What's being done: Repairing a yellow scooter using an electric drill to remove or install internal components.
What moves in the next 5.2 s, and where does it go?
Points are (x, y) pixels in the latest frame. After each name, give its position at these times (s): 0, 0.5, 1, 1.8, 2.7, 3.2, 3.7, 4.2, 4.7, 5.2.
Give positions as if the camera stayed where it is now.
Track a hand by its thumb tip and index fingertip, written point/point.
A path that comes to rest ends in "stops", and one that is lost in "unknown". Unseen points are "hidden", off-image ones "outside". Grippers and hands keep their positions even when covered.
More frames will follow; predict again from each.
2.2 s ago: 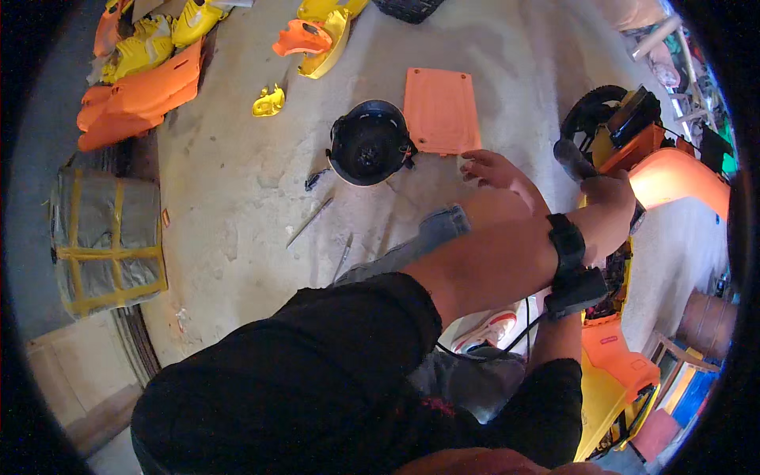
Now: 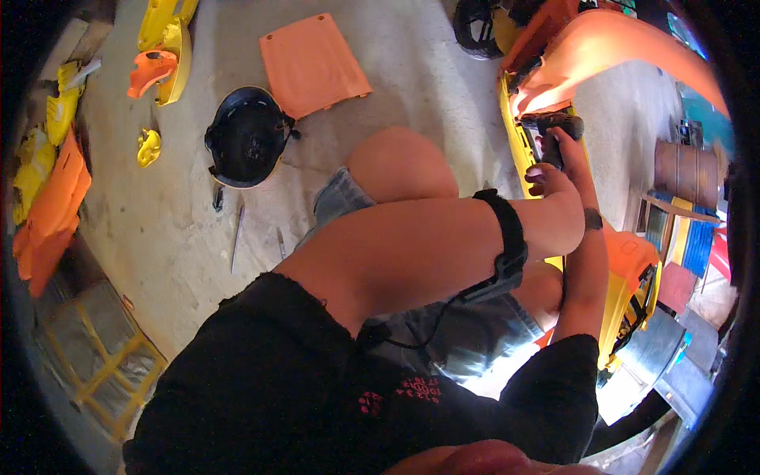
dark blue cordless drill: (555, 133) (559, 135) (561, 130) (553, 120) (560, 120) (536, 114) (553, 119) (557, 123) stops
left hand: (535, 237)/(540, 218) (539, 240)/(543, 227) (548, 229)/(553, 210) (542, 129)/(562, 111) (546, 124)/(543, 117) (525, 125)/(509, 104) (542, 146)/(534, 136) (530, 123)/(529, 98) (537, 139)/(533, 129) (566, 94)/(559, 75)
right hand: (553, 128)/(549, 131) (551, 128)/(547, 130) (565, 132)/(558, 115) (552, 127)/(556, 121) (537, 134)/(541, 128) (549, 108)/(544, 96) (540, 118)/(542, 117) (554, 117)/(549, 100) (545, 134)/(544, 125) (559, 147)/(557, 130)

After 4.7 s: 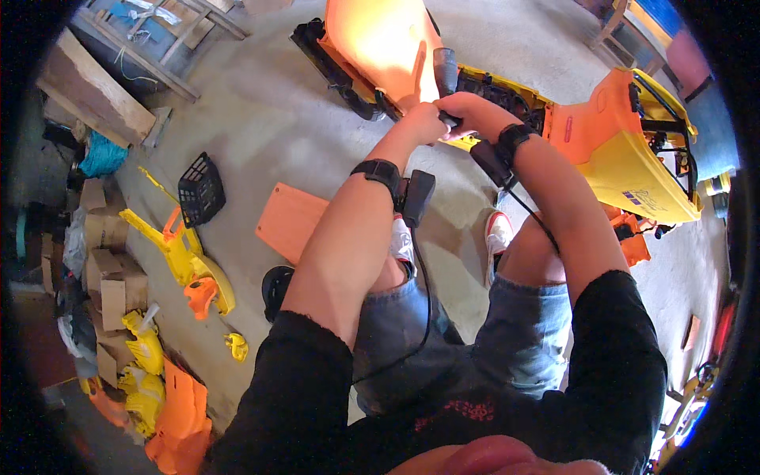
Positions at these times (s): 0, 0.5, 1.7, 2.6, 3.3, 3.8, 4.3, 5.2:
dark blue cordless drill: (448, 95) (447, 97) (436, 104) (450, 89) (437, 91) (445, 113) (434, 110) (430, 111)
left hand: (444, 131)/(438, 126) (410, 84)/(395, 78) (418, 124)/(411, 118) (399, 123)/(397, 118) (400, 94)/(391, 62) (415, 124)/(410, 101) (462, 145)/(449, 146) (422, 128)/(414, 96)
right hand: (439, 123)/(434, 118) (470, 110)/(457, 101) (429, 108)/(438, 90) (448, 112)/(442, 88) (471, 120)/(436, 95) (468, 110)/(441, 95) (436, 104)/(443, 112) (444, 117)/(431, 106)

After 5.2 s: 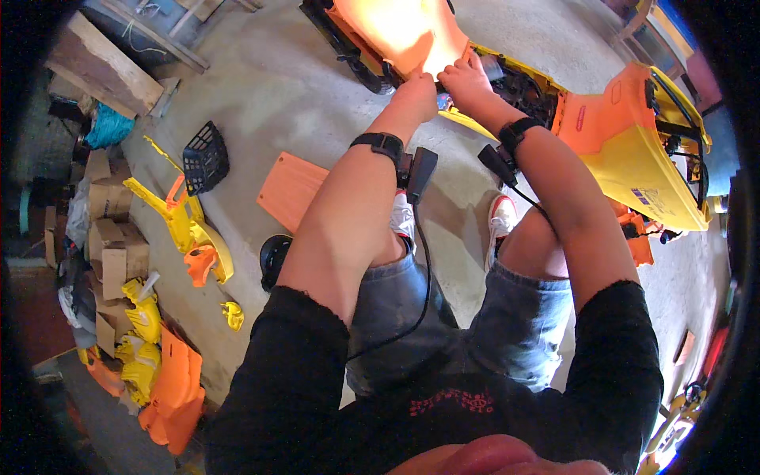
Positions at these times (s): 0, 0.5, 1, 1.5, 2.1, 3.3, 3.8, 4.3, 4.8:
dark blue cordless drill: (449, 90) (457, 70) (464, 76) (458, 87) (473, 80) (449, 72) (460, 76) (460, 89) (467, 79)
left hand: (439, 107)/(433, 74) (446, 97)/(436, 89) (445, 105)/(441, 107) (449, 86)/(413, 53) (484, 117)/(473, 125) (444, 105)/(441, 105) (441, 77)/(420, 61) (449, 117)/(433, 101) (458, 116)/(443, 117)
right hand: (462, 98)/(449, 86) (438, 67)/(434, 89) (472, 115)/(463, 98) (485, 101)/(477, 85) (444, 83)/(460, 89) (429, 79)/(427, 92) (480, 107)/(476, 92) (471, 75)/(478, 73) (461, 100)/(464, 89)

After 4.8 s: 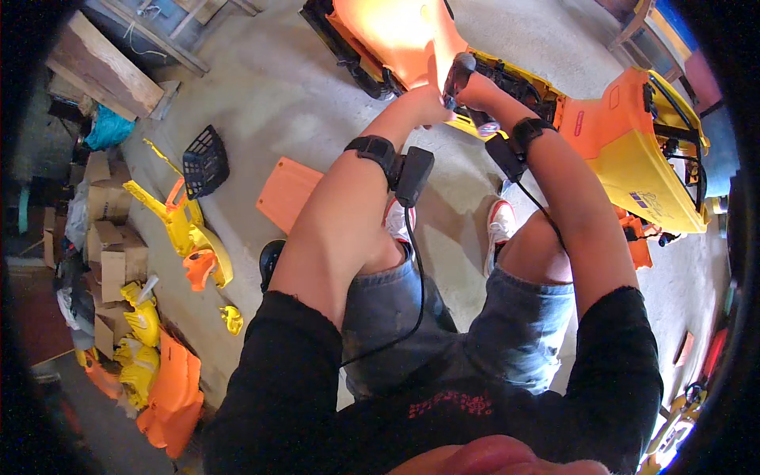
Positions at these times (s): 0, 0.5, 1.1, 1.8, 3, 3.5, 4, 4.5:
dark blue cordless drill: (460, 81) (468, 102) (450, 109) (552, 143) (562, 130) (570, 141) (559, 138) (565, 142)
left hand: (451, 119)/(436, 120) (441, 125)/(432, 99) (446, 119)/(434, 110) (412, 104)/(413, 106) (426, 114)/(417, 95) (410, 108)/(408, 98) (423, 116)/(409, 108) (425, 118)/(419, 104)
right hand: (454, 102)/(457, 91) (467, 113)/(448, 103) (459, 124)/(451, 111) (558, 121)/(555, 121) (573, 112)/(569, 116) (575, 111)/(572, 115) (558, 105)/(555, 108) (567, 109)/(565, 114)

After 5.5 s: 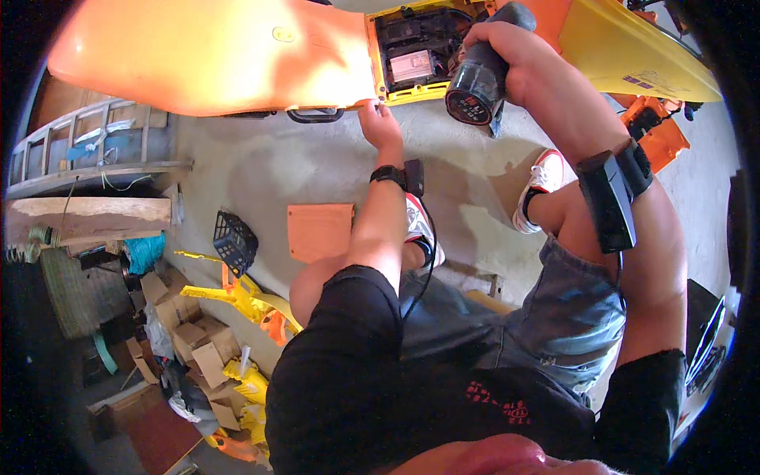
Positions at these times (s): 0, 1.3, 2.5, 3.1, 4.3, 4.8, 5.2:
dark blue cordless drill: (487, 67) (509, 77) (463, 47) (464, 0) (356, 53) (350, 30) (347, 24)
left hand: (381, 104)/(374, 101) (384, 102)/(379, 102) (375, 89)/(378, 93) (486, 139)/(428, 68) (407, 127)/(357, 97) (444, 132)/(358, 90) (437, 123)/(351, 85)
right hand: (460, 35)/(466, 38) (480, 49)/(482, 50) (457, 28)/(453, 32) (479, 8)/outside (359, 19)/(347, 41) outside/(340, 15) outside/(344, 8)

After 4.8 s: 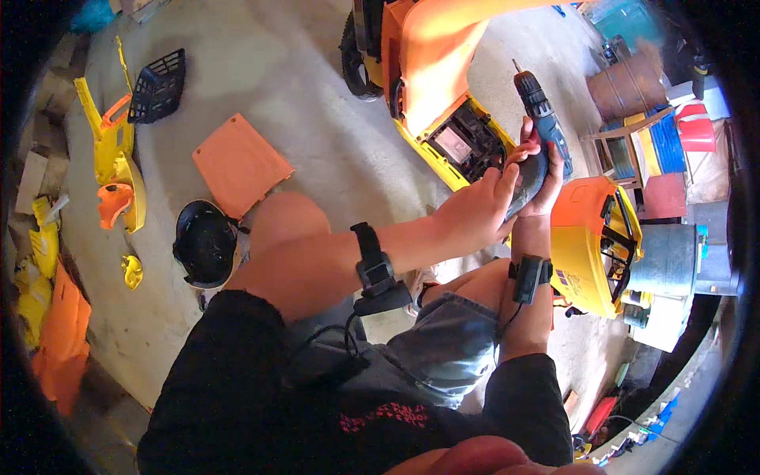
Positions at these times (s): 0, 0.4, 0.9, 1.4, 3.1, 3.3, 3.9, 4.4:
dark blue cordless drill: (539, 142) (536, 134) (527, 142) (460, 148) (455, 138) (458, 142) (481, 177) (494, 174)
left hand: (508, 220)/(512, 163) (504, 211)/(512, 157) (511, 216)/(501, 159) (431, 246)/(436, 236) (425, 245)/(427, 235) (423, 252)/(432, 240) (435, 200)/(431, 194) (500, 197)/(489, 198)
right hand: (558, 146)/(535, 124) (552, 136)/(531, 118) (540, 134)/(516, 121) (452, 149)/(448, 149) (441, 136)/(443, 141) (444, 138)/(443, 142) (469, 168)/(468, 171) (474, 175)/(474, 157)

